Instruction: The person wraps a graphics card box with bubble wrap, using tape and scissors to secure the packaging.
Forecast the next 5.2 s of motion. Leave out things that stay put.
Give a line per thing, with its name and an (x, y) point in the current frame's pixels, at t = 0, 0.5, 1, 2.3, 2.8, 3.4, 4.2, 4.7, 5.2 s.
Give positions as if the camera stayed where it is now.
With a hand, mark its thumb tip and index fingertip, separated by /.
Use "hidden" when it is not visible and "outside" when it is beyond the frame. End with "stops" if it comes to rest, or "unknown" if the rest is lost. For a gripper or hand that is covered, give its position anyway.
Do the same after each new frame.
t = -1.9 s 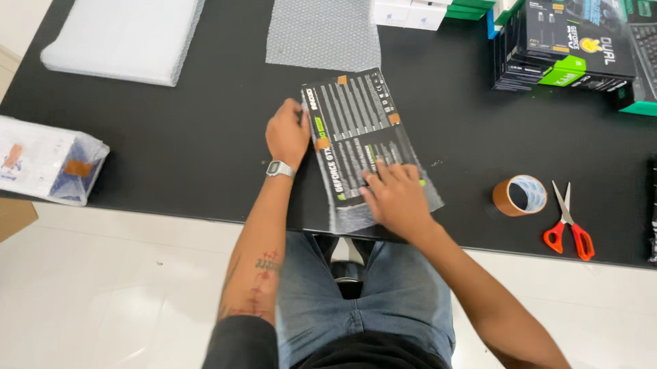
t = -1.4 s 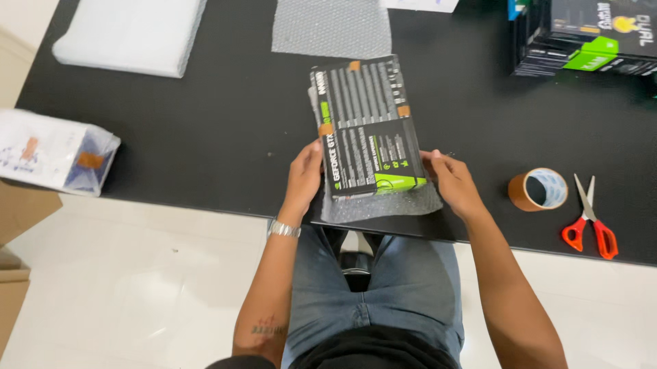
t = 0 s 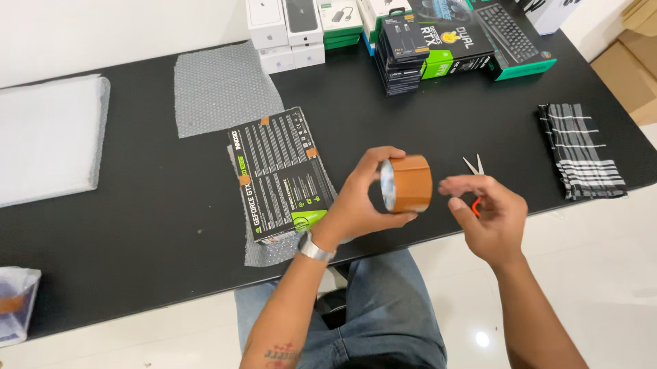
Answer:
roll of brown packing tape: (407, 184) (412, 196) (389, 178) (383, 189) (382, 200) (402, 200) (428, 211) (421, 209) (395, 201)
red-handled scissors: (478, 184) (478, 184) (478, 184) (478, 184) (478, 184) (478, 184) (478, 184) (487, 188) (502, 184)
left hand: (418, 225)/(411, 155) (395, 213)/(398, 199) (403, 216)/(373, 174) (395, 212)/(384, 164) (387, 227)/(389, 167) (405, 229)/(405, 167) (432, 235)/(439, 177) (424, 236)/(428, 168) (396, 229)/(402, 156)
right hand: (444, 199)/(443, 188) (440, 160)/(424, 183) (408, 183)/(404, 170) (402, 170)/(406, 175) (398, 177)/(404, 166) (413, 179)/(408, 169) (454, 179)/(455, 143) (478, 213)/(499, 187) (508, 200)/(506, 195)

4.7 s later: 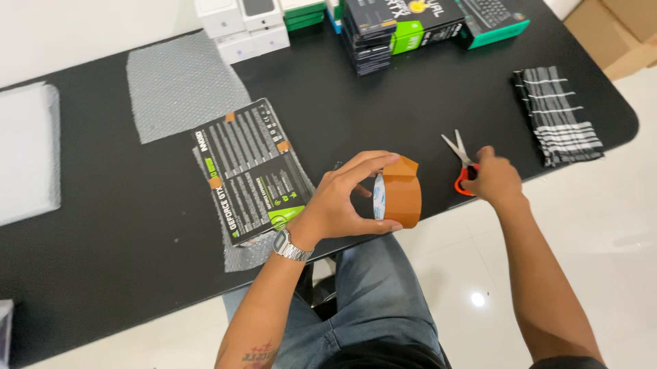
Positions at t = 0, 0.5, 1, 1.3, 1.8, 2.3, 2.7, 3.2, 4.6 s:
roll of brown packing tape: (397, 199) (363, 197) (346, 202) (344, 208) (344, 208) (350, 211) (373, 183) (413, 169) (409, 161)
red-handled scissors: (467, 164) (480, 159) (428, 192) (420, 192) (414, 187) (427, 182) (445, 152) (454, 159) (437, 175)
cut strip of brown tape: hidden hidden hidden hidden hidden (369, 160) (393, 137) hidden (393, 116)
left hand: (400, 229)/(398, 158) (369, 227)/(368, 150) (350, 235)/(357, 157) (349, 239)/(357, 160) (347, 240)/(359, 160) (354, 245)/(366, 161) (387, 219)/(390, 137) (408, 185)/(435, 133) (386, 191)/(385, 123)
right hand: (459, 190)/(479, 161) (487, 175)/(486, 169) (454, 239)/(423, 195) (434, 236)/(413, 199) (439, 206)/(417, 202) (436, 221)/(427, 196) (440, 178)/(454, 159) (447, 183)/(473, 166) (394, 118)/(392, 122)

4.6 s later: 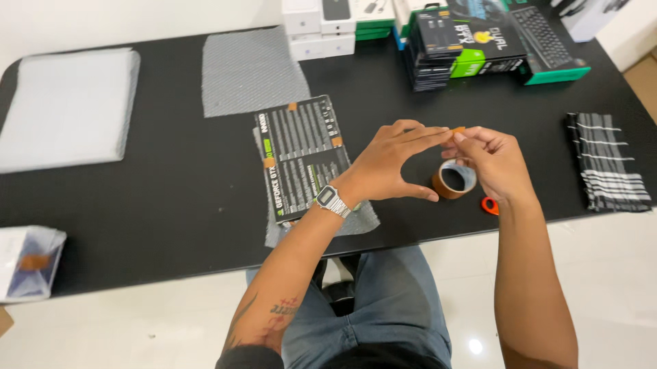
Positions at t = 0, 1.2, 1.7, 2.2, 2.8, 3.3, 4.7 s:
cut strip of brown tape: (457, 132) (391, 184) (379, 196) (373, 196) (375, 198) (375, 201) hidden
left hand: (438, 201)/(449, 136) (290, 243)/(267, 232) (288, 234)/(285, 236) (289, 247)/(290, 230) (303, 241)/(302, 231) (296, 236)/(296, 233) (293, 229)/(292, 227)
right hand: (455, 135)/(452, 139) (372, 218)/(400, 184) (357, 227)/(387, 195) (358, 218)/(377, 195) (364, 222)/(380, 196) (365, 232)/(378, 200) (338, 233)/(349, 205)

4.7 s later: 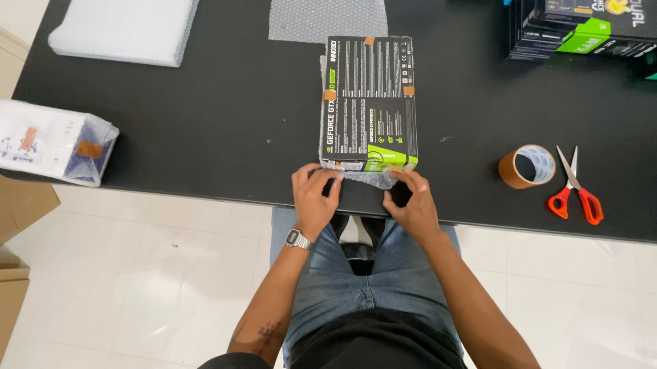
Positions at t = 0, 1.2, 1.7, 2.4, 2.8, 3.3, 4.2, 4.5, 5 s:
GeForce GTX box with bubble wrap taped on: (370, 104) (374, 76) (380, 122) (384, 55) (379, 54) (377, 56) stops
cut strip of brown tape: hidden (457, 92) (480, 112) outside outside outside (456, 8) (452, 10) (451, 15)
left hand: (341, 177)/(340, 175) (334, 114)/(316, 81) (334, 142)/(313, 107) (338, 38)/(333, 7) (353, 38)/(334, 3) (356, 46)/(335, 8) (357, 44)/outside (355, 41)/outside (356, 48)/outside
right hand: (383, 192)/(405, 166) (409, 116)/(464, 89) (426, 143)/(499, 101) (424, 37)/outside (418, 27)/outside (420, 35)/outside (425, 30)/outside (428, 26)/outside (437, 31)/(455, 9)

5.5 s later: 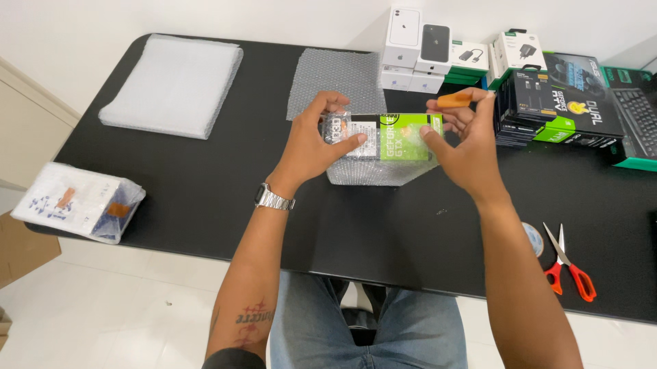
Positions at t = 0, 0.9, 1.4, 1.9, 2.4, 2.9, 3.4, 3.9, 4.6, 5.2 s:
GeForce GTX box with bubble wrap taped on: (381, 147) (399, 121) (431, 122) (446, 124) (449, 124) (448, 124) (449, 124) (443, 128) (394, 127) (370, 173)
cut strip of brown tape: (454, 100) (451, 99) (485, 89) (463, 88) (457, 95) (458, 96) (457, 98) (451, 102) (381, 89) (311, 166)
left hand: (365, 139)/(348, 101) (419, 117)/(391, 67) (455, 116)/(443, 66) (477, 126)/(465, 75) (475, 125)/(464, 71) (472, 127)/(461, 74) (470, 127)/(459, 74) (472, 127)/(461, 75) (392, 119)/(387, 73) (310, 176)/(315, 164)
right hand: (426, 130)/(461, 96) (414, 124)/(448, 98) (477, 94)/(484, 89) (477, 85)/(484, 93) (459, 88)/(471, 97) (474, 87)/(479, 90) (472, 94)/(479, 103) (465, 102)/(473, 115) (426, 160)/(434, 172) (415, 188)/(431, 180)

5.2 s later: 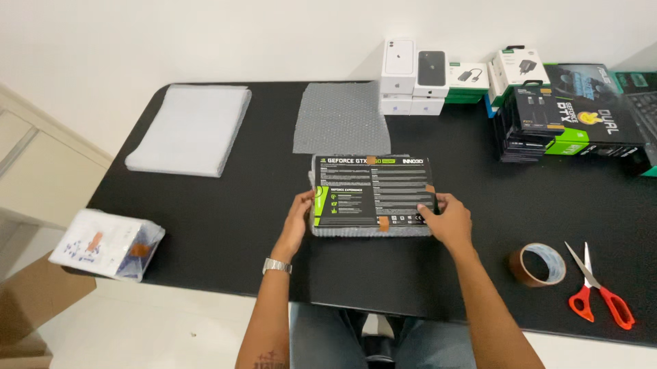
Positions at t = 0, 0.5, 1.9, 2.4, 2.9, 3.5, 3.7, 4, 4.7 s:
cut strip of brown tape: (317, 191) (320, 203) (324, 220) hidden hidden hidden hidden hidden hidden
square sheet of bubble wrap: (342, 119) (342, 119) (342, 117) (364, 174) (365, 211) (373, 209) stops
left hand: (312, 202)/(317, 190) (332, 223)/(313, 203) (302, 151)/(300, 155) (313, 216)/(306, 209) (316, 225)/(286, 206) (347, 177)/(338, 167) (343, 183)/(330, 168) (351, 206)/(336, 172) (361, 248)/(352, 195)
right hand: (419, 207)/(436, 197) (421, 213)/(438, 201) (386, 148)/(389, 145) (437, 203)/(439, 193) (434, 222)/(449, 208) (379, 187)/(390, 161) (384, 188)/(402, 160) (393, 211)/(414, 165) (409, 255)/(425, 194)

